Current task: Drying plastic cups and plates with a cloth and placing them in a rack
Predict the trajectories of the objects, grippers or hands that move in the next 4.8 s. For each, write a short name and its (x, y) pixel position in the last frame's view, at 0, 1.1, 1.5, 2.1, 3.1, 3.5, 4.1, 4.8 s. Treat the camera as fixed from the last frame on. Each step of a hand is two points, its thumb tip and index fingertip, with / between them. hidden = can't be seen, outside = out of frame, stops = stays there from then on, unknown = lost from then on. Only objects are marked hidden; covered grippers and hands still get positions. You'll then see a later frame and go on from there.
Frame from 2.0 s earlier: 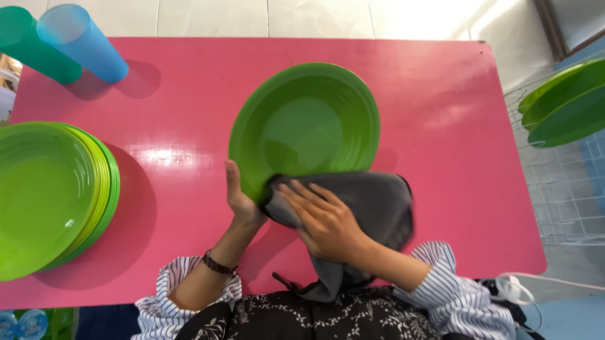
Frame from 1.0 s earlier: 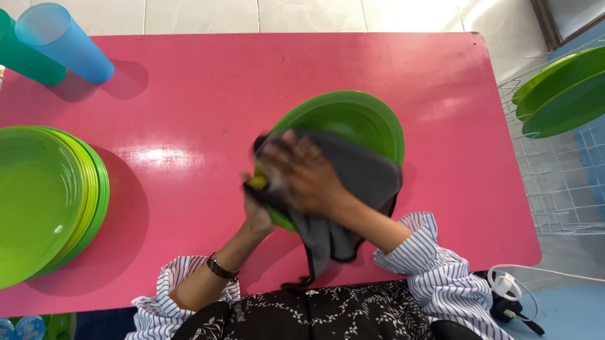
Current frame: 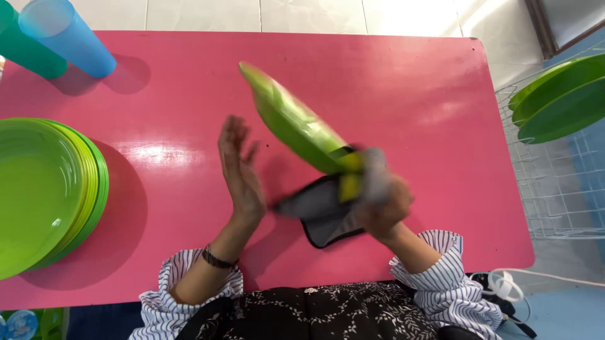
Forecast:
green plastic plate: (301, 123) (332, 135) (333, 135) (325, 132) (307, 132) (309, 134) (329, 125) (336, 127)
grey cloth with black trim: (338, 198) (332, 184) (328, 185) (332, 183) (341, 197) (340, 195) (333, 171) (327, 173)
left hand: (224, 143)/(229, 115) (230, 162)/(264, 184) (236, 168)/(274, 178) (241, 162)/(272, 187) (211, 139)/(249, 136) (216, 138)/(253, 142) (236, 167)/(265, 182) (228, 165)/(280, 178)
right hand: (378, 171)/(375, 159) (277, 195)/(261, 162) (279, 192)/(269, 154) (281, 193)/(271, 156) (317, 238)/(305, 191) (310, 236)/(297, 193) (282, 197)/(267, 159) (282, 189)/(271, 152)

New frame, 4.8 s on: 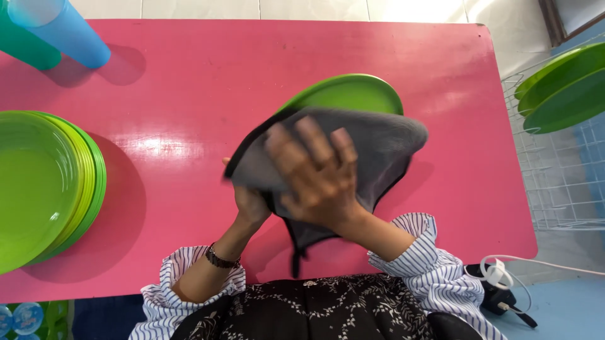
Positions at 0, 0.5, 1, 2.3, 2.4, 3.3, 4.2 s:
green plastic plate: (336, 118) (334, 120) (276, 110) (282, 115) (283, 113) (284, 112) (296, 119)
grey cloth with black trim: (326, 165) (329, 167) (356, 178) (349, 179) (347, 182) (342, 183) (324, 180)
left hand: (225, 158)/(278, 170) (236, 160)/(266, 182) (194, 129)/(220, 117) (200, 130)/(228, 120) (200, 131)/(228, 121) (199, 130)/(228, 117) (212, 133)/(253, 127)
right hand: (281, 182)/(269, 144) (285, 174)/(273, 140) (319, 181)/(334, 145) (323, 227)/(309, 188) (333, 216)/(325, 175) (312, 213)/(313, 171) (277, 203)/(261, 164)

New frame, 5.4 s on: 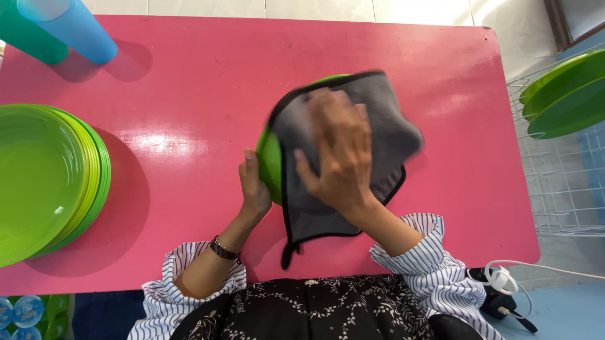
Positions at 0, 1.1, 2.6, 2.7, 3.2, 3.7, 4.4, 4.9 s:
green plastic plate: (317, 140) (311, 146) (306, 138) stops
grey cloth with black trim: (340, 153) (346, 154) (345, 167) (342, 169) (344, 169) (342, 167) (350, 173) (346, 166)
left hand: (245, 158)/(272, 175) (253, 152)/(266, 182) (240, 143)/(260, 168) (238, 141)/(258, 167) (238, 144)/(258, 169) stops
right hand: (298, 149)/(311, 105) (323, 131)/(340, 89) (307, 186)/(293, 153) (305, 205)/(288, 178) (305, 209)/(294, 180) (302, 197)/(284, 168) (329, 169)/(321, 135) (305, 173)/(298, 140)

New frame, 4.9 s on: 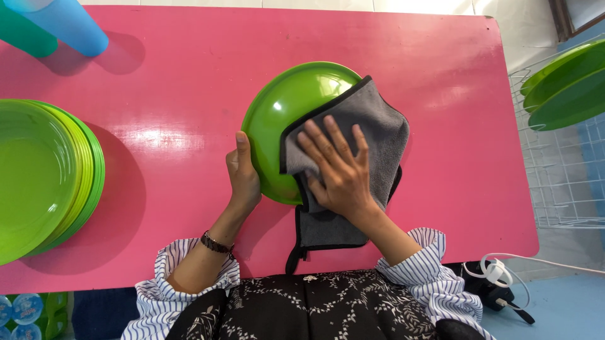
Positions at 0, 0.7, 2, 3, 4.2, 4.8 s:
green plastic plate: (307, 132) (307, 130) (312, 140) (313, 143) (315, 149) (316, 144)
grey cloth with black trim: (346, 161) (338, 160) (346, 160) (347, 163) (345, 161) (331, 157)
left hand: (239, 139)/(261, 163) (237, 137)/(261, 163) (241, 147)/(268, 171) (228, 138)/(283, 160) (244, 151)/(278, 171) (239, 143)/(273, 169)
right hand: (305, 168)/(297, 134) (287, 186)/(282, 150) (301, 149)/(315, 102) (305, 145)/(333, 96) (297, 155)/(300, 114) (275, 185)/(264, 152)

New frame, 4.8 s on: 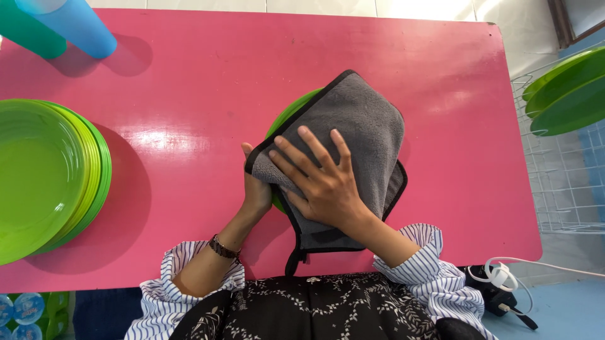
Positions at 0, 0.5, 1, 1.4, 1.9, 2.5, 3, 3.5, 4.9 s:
green plastic plate: (320, 146) (318, 151) (319, 149) (310, 138) (306, 134) (308, 136) (281, 113) (283, 113) (305, 135)
grey cloth with black trim: (336, 159) (353, 167) (354, 165) (351, 170) (347, 161) (345, 161) (345, 169) (348, 170) (337, 158)
left hand: (243, 145)/(277, 171) (250, 145)/(276, 175) (254, 145)/(274, 175) (238, 138)/(263, 157) (235, 136)/(264, 153) (238, 139)/(265, 157) (191, 122)/(233, 125) (194, 122)/(232, 123) (235, 125)/(267, 143)
right hand: (280, 186)/(269, 153) (315, 145)/(332, 104) (315, 149)/(324, 107) (308, 158)/(325, 114) (313, 165)/(305, 127) (311, 167)/(302, 130) (310, 183)/(305, 145) (324, 182)/(314, 148) (302, 201)/(278, 164)

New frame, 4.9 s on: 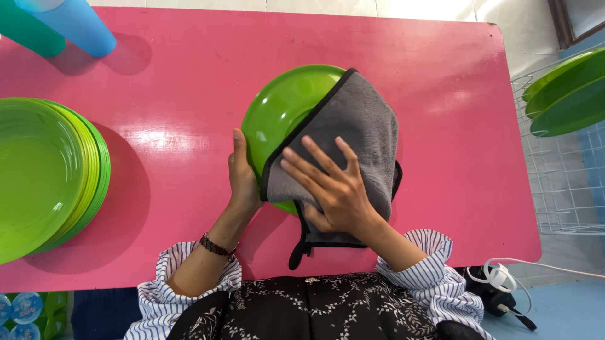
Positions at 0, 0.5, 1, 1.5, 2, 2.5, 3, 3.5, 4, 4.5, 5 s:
green plastic plate: (305, 135) (290, 120) (315, 142) (291, 121) (309, 130) (322, 151) (324, 156) (325, 156) (291, 121) (258, 105) (291, 114)
grey cloth with black trim: (338, 159) (351, 163) (345, 163) (353, 174) (332, 171) (356, 171) (354, 173) (345, 169) (358, 174) (345, 184) (323, 178)
left hand: (235, 125)/(268, 143) (206, 120)/(241, 125) (243, 145)/(267, 165) (203, 123)/(241, 124) (245, 137)/(276, 152) (258, 155)/(277, 181) (264, 156)/(281, 184) (260, 156)/(277, 183) (204, 129)/(239, 115) (173, 130)/(199, 110) (215, 149)/(226, 137)
right hand: (303, 201)/(279, 164) (327, 225)/(313, 183) (312, 190)/(291, 152) (329, 174)/(326, 135) (287, 207)/(266, 172) (330, 157)/(335, 110) (322, 166)/(318, 121) (303, 185)/(289, 142) (358, 140)/(360, 106) (306, 188)/(321, 146) (273, 214)/(254, 180)

